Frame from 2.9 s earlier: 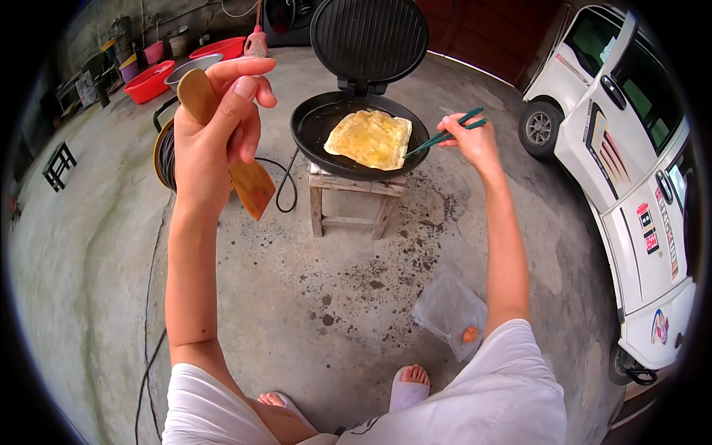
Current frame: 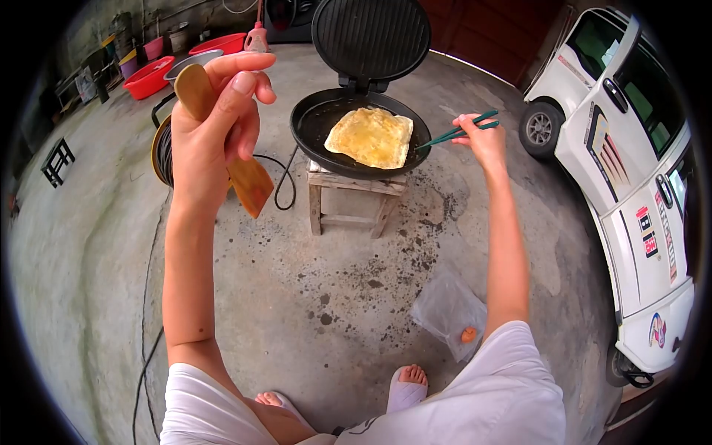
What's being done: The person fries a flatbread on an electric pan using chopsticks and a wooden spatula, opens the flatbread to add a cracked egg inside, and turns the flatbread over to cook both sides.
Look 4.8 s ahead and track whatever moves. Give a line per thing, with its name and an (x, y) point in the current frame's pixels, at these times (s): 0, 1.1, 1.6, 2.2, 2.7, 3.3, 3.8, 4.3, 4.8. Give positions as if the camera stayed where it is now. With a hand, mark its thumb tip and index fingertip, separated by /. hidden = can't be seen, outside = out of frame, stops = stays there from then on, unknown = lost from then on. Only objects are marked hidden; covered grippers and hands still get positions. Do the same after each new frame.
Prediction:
pair of green chopsticks: (456, 131) (449, 130) (455, 130) (450, 128) (454, 129) (438, 134) (441, 131) (439, 135) (457, 135)
right hand: (460, 114)/(456, 121) (452, 113)/(449, 119) (455, 115)/(452, 121) (449, 113)/(448, 119) (457, 111)/(453, 117) (435, 125)/(434, 126) (436, 121)/(433, 121) (447, 119)/(439, 122) (462, 121)/(458, 124)

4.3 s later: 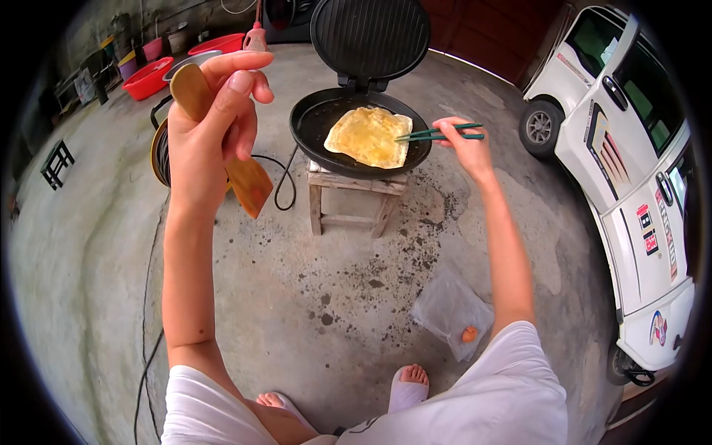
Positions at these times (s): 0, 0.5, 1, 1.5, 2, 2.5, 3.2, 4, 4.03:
pair of green chopsticks: (439, 133) (457, 134) (457, 132) (456, 123) (445, 134) (443, 133) (427, 129) (439, 138) (436, 138)
right hand: (447, 118)/(439, 120) (462, 119)/(458, 122) (459, 116)/(455, 121) (465, 110)/(457, 113) (447, 119)/(442, 122) (450, 114)/(443, 120) (423, 121)/(423, 120) (445, 118)/(437, 125) (441, 119)/(433, 126)

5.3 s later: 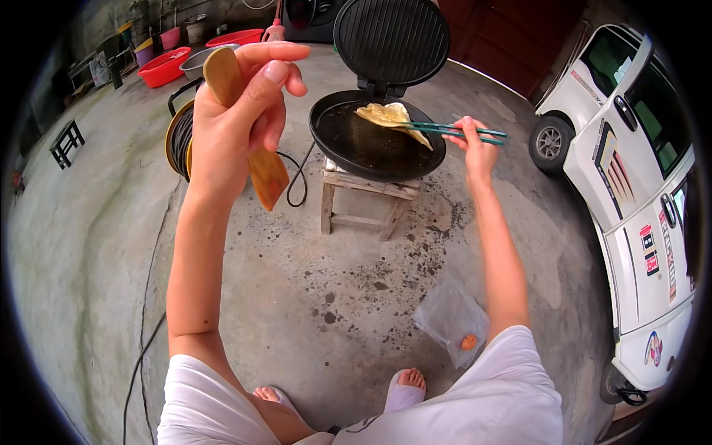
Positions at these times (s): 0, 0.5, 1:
pair of green chopsticks: (447, 130) (434, 150) (419, 159)
right hand: (467, 116)/(457, 121) (436, 134)/(431, 142) (410, 155)/(409, 153)

